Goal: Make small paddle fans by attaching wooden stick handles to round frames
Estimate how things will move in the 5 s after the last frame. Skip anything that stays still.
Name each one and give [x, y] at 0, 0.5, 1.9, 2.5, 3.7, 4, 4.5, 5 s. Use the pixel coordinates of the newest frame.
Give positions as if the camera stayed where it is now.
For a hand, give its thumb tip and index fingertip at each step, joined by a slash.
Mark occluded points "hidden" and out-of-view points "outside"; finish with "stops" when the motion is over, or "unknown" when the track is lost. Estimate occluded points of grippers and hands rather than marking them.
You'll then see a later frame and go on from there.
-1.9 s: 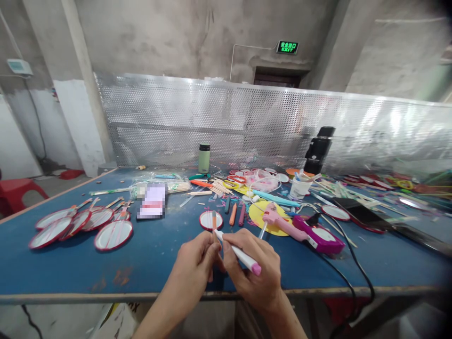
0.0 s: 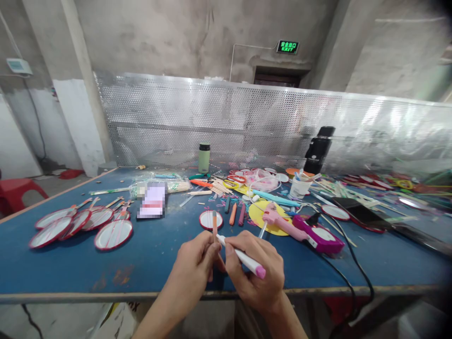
white marker with pink end: [241, 255] [242, 255] [243, 255] [239, 255] [244, 253] [244, 254] [239, 255] [272, 210]
right hand: [230, 246]/[225, 250] [231, 246]/[225, 249] [232, 245]/[226, 250] [228, 247]/[223, 250] [233, 245]/[227, 245] [233, 244]/[227, 245] [228, 247]/[221, 243] [268, 208]/[261, 199]

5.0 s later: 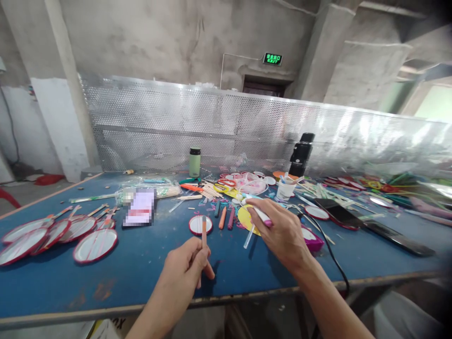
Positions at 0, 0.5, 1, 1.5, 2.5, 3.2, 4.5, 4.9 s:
white marker with pink end: [257, 213] [240, 215] [225, 216] stops
pink-purple marker: [231, 218] [231, 218] [231, 218] [231, 218] [231, 218] [231, 222] [241, 253] [234, 255]
right hand: [253, 211]/[247, 202] [221, 217]/[223, 214] [240, 194]/[239, 198] [229, 197]/[231, 203] [230, 205]/[233, 211] [232, 216]/[233, 221] [229, 246]/[223, 244] [223, 252]/[217, 249]

